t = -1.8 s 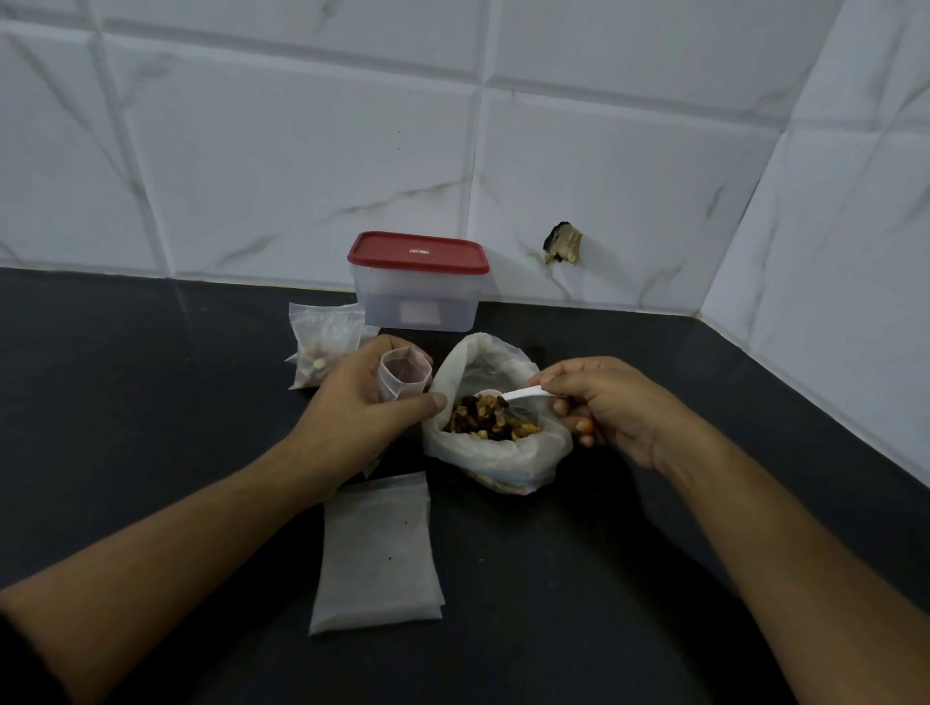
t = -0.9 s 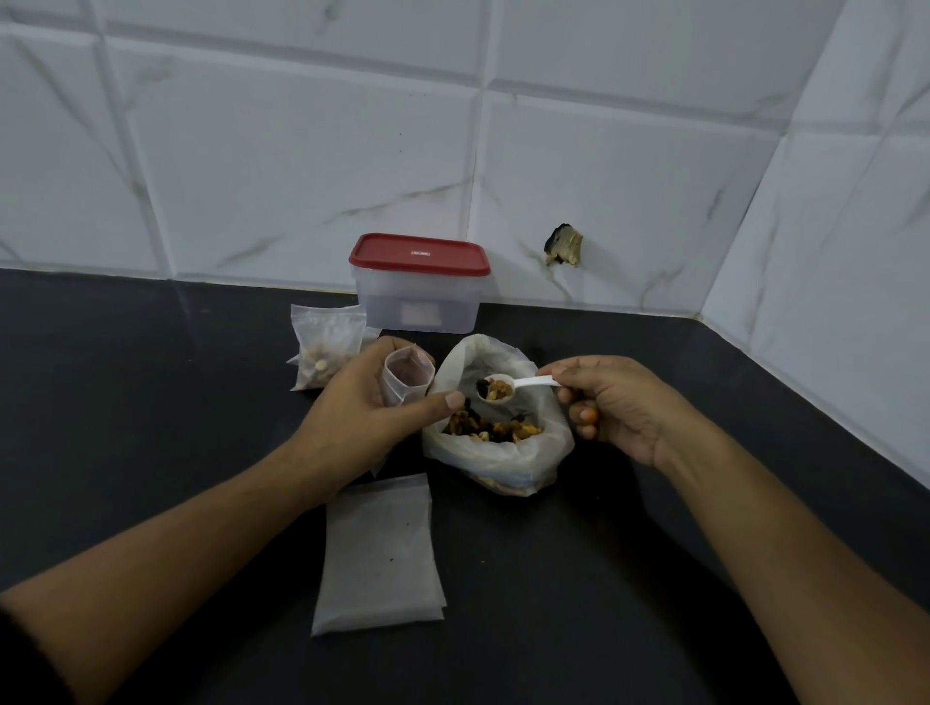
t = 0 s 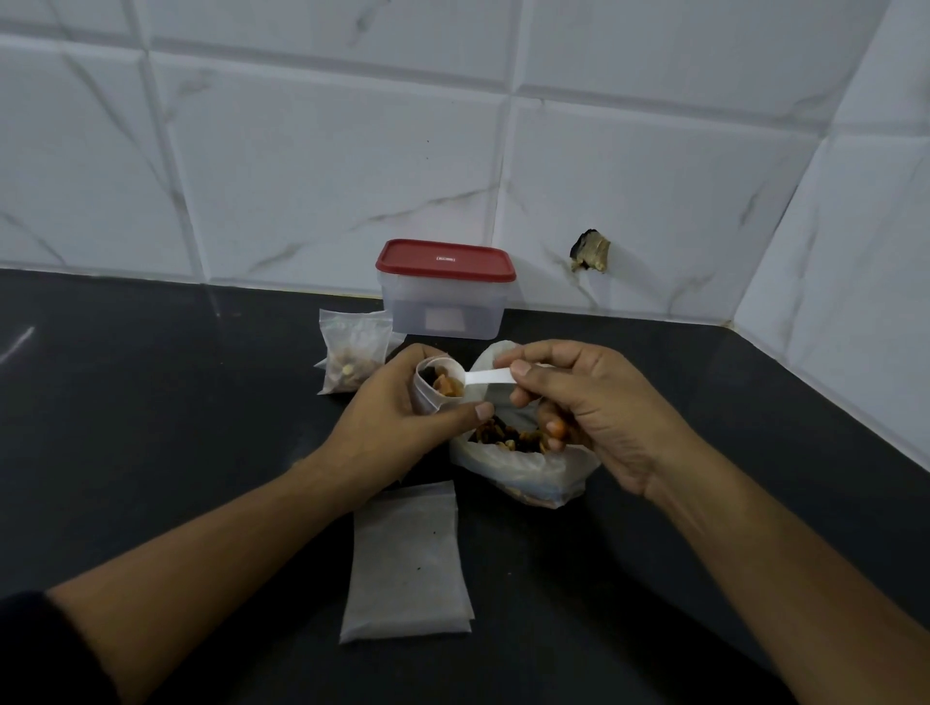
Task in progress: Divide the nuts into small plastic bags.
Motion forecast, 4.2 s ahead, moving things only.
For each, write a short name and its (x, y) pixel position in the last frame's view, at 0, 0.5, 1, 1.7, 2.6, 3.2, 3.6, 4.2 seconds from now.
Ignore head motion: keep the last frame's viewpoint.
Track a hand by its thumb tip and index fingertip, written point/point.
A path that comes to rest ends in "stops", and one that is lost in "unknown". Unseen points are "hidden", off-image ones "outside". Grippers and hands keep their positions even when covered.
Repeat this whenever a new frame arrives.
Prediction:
white plastic measuring spoon: (471, 378) (461, 386) (464, 381) (550, 348) (524, 389) (526, 404) (526, 401) (524, 351)
left hand: (484, 411)/(463, 373) (482, 407)/(462, 380) (481, 410)/(458, 375) (467, 403)/(454, 367) (458, 401)/(451, 363) (459, 401)/(452, 362) (464, 402)/(455, 363) (474, 410)/(462, 372)
right hand: (518, 369)/(498, 365) (501, 386)/(481, 377) (511, 379)/(490, 372) (586, 337)/(571, 340) (552, 384)/(540, 383) (551, 388)/(539, 400) (559, 379)/(540, 391) (566, 346)/(544, 354)

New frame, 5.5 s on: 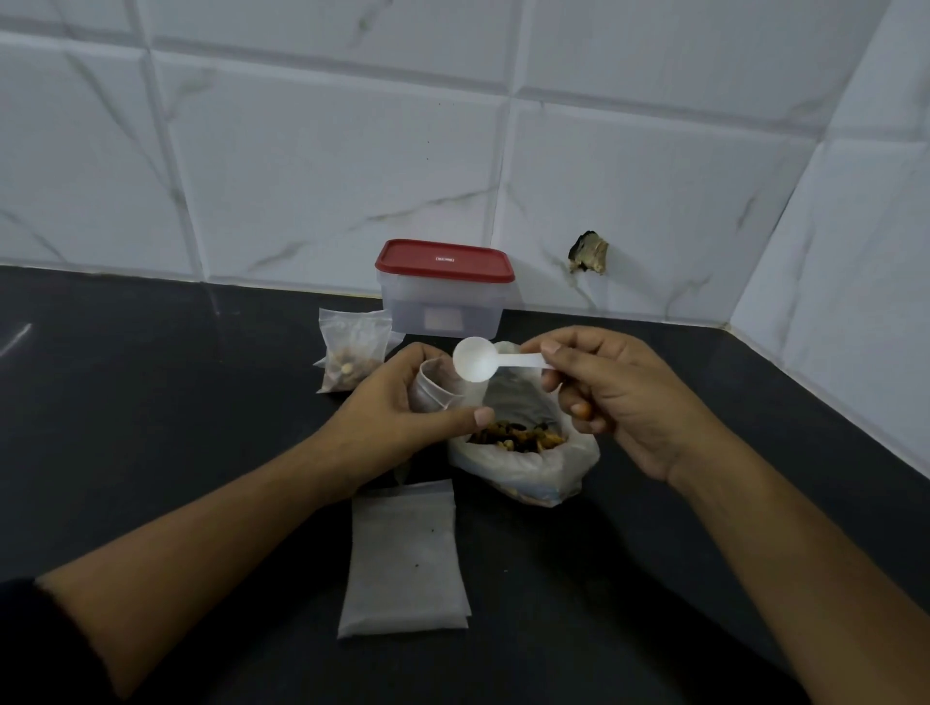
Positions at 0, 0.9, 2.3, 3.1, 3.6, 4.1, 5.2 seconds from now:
white plastic measuring spoon: (501, 359) (524, 407) hidden (508, 406) stops
small clear zip bag: (436, 392) (422, 406) (375, 385) (419, 352) (447, 354) (448, 351) (443, 362)
left hand: (482, 415)/(463, 370) (417, 350)/(426, 356) (345, 267)/(362, 287) (412, 305)/(426, 318) (418, 323)/(422, 322) (415, 321)/(422, 326) (426, 332)/(426, 333)
right hand: (548, 348)/(524, 353) (553, 397)/(545, 389) (398, 355)/(387, 349) (436, 324)/(432, 327) (482, 324)/(479, 322) (478, 328)/(472, 325) (466, 332)/(459, 328)

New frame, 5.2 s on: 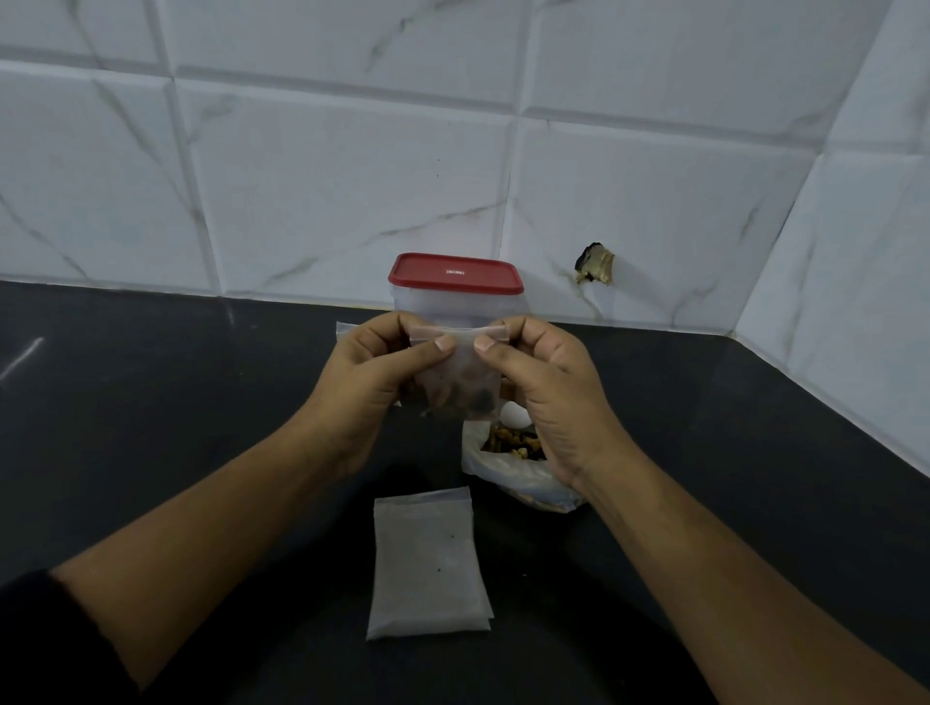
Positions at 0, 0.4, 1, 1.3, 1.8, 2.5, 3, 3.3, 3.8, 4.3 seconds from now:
small clear zip bag: (461, 374) (477, 369) (464, 373) (459, 373) (451, 385) (492, 385) (474, 357) (449, 372) (467, 365) (451, 366)
left hand: (444, 344)/(443, 345) (449, 344)/(444, 349) (444, 345)/(449, 341) (448, 349)/(455, 341) (451, 349)/(455, 348) (456, 346)/(462, 348) (436, 328)/(436, 335) (449, 342)/(453, 338) (432, 337)/(433, 344) (408, 337)/(418, 340)
right hand: (482, 344)/(475, 341) (482, 344)/(485, 339) (487, 344)/(482, 338) (486, 345)/(487, 341) (472, 353)/(473, 347) (474, 349)/(480, 342) (503, 333)/(507, 329) (484, 342)/(477, 337) (501, 332)/(495, 331) (478, 372)/(482, 347)

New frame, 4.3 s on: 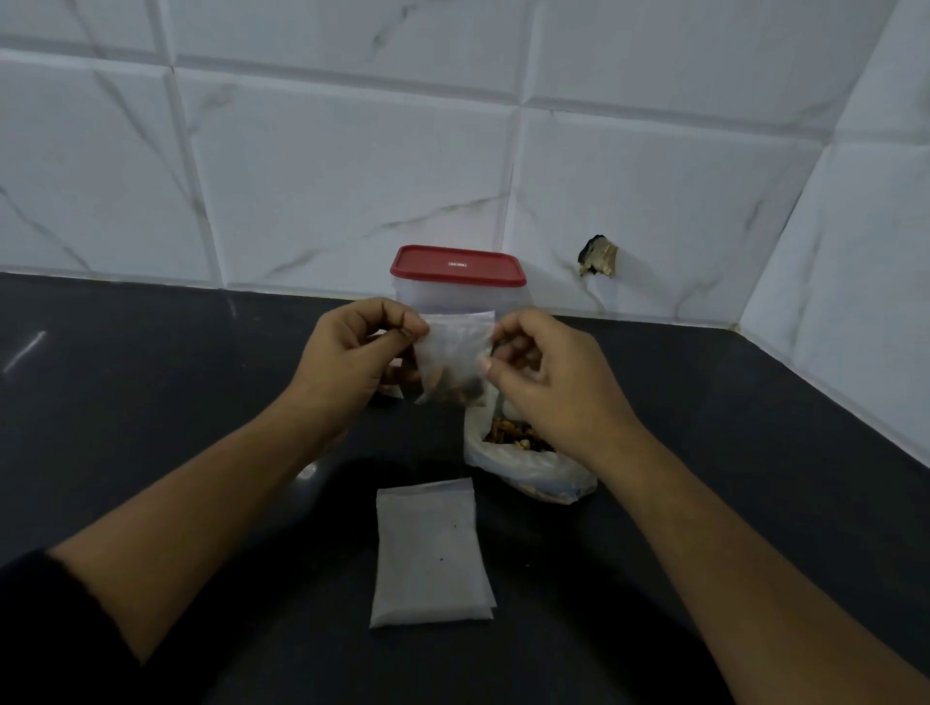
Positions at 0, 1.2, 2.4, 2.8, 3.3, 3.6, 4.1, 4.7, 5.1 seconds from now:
small clear zip bag: (453, 358) (399, 354) (398, 341) stops
small clear zip bag: (430, 554) (430, 546) (457, 360) (454, 361) (461, 379) (467, 374) (458, 361) (451, 376) (445, 371)
left hand: (410, 329)/(420, 331) (381, 343)/(371, 307) (460, 342)/(463, 364) (459, 350)/(461, 360) (454, 355)/(456, 371) (461, 359)/(459, 380) (460, 398)/(470, 305) (482, 395)/(471, 353) (488, 384)/(467, 357)
right hand: (481, 363)/(485, 338) (422, 499)/(430, 492) (470, 357)/(469, 359) (464, 372)/(471, 356) (489, 354)/(496, 358) (497, 364)/(470, 361) (473, 347)/(474, 360) (453, 375)/(452, 383) (503, 323)/(503, 346)

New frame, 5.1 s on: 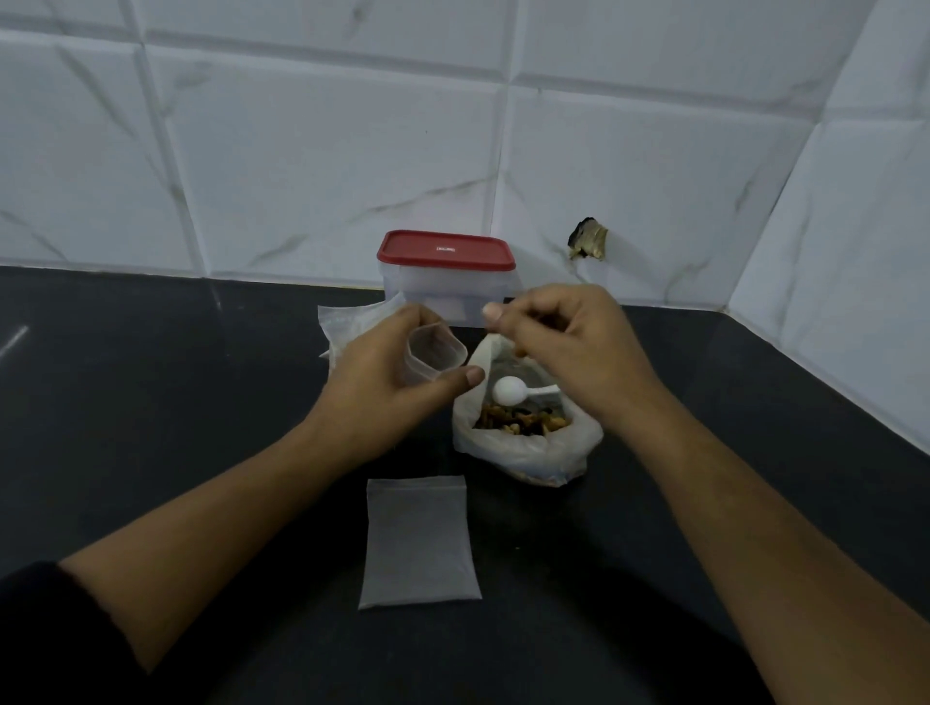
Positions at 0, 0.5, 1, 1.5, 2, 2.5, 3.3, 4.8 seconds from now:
white plastic measuring spoon: (529, 391) (537, 391) (541, 415) (553, 408) (550, 427) (541, 416) (547, 380) (520, 394)
small clear zip bag: (432, 356) (448, 383) (468, 406) (474, 413) (470, 398) (472, 400) (431, 368) (440, 373)
left hand: (477, 369)/(454, 343) (498, 398)/(474, 363) (501, 438)/(499, 396) (495, 447)/(505, 407) (503, 425)/(501, 396) (507, 425)/(503, 397) (471, 385)/(453, 353) (476, 395)/(465, 362)
right hand: (491, 306)/(491, 330) (564, 388)/(557, 378) (573, 403)/(559, 394) (585, 393)/(568, 387) (567, 415)/(548, 416) (555, 398)/(539, 399) (574, 376)/(561, 374) (545, 402)/(532, 396)

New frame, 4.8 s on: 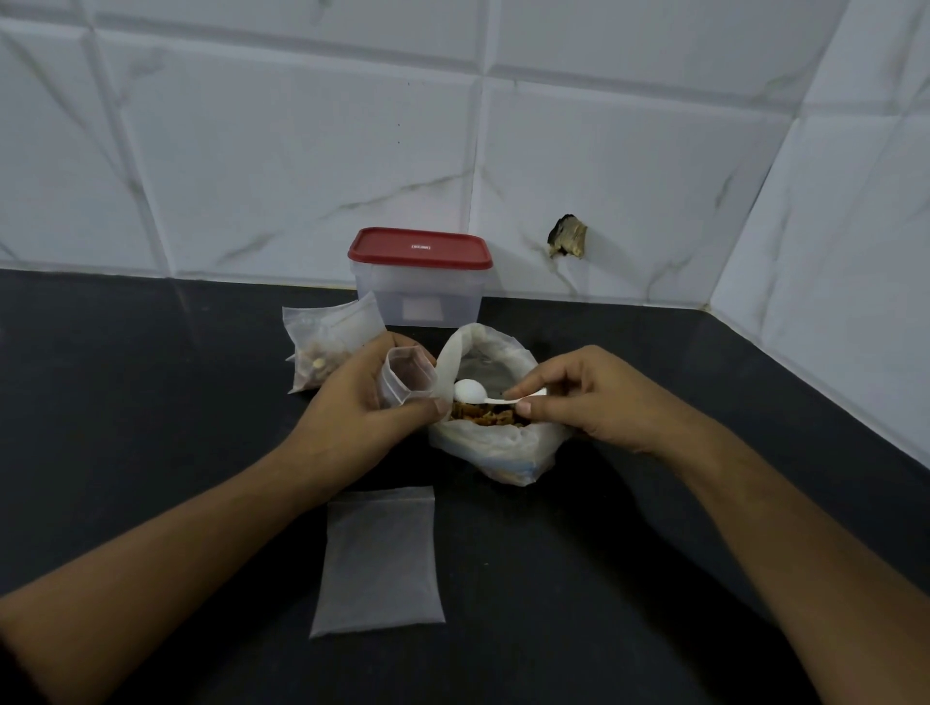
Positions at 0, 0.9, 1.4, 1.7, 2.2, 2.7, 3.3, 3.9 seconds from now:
white plastic measuring spoon: (491, 398) (512, 392) (521, 383) (512, 372) (448, 363) (426, 382) (440, 372) (504, 337)
left hand: (445, 400)/(434, 365) (445, 398)/(433, 362) (452, 394)/(437, 356) (452, 392)/(435, 357) (452, 401)/(438, 360) (456, 399)/(434, 371) (451, 398)/(434, 364) (443, 354)/(423, 337)
right hand: (519, 406)/(505, 400) (540, 374)/(530, 386) (562, 365)/(543, 371) (557, 360)/(540, 361) (507, 352)/(488, 345) (485, 380)/(461, 370) (496, 361)/(475, 353) (551, 336)/(536, 330)

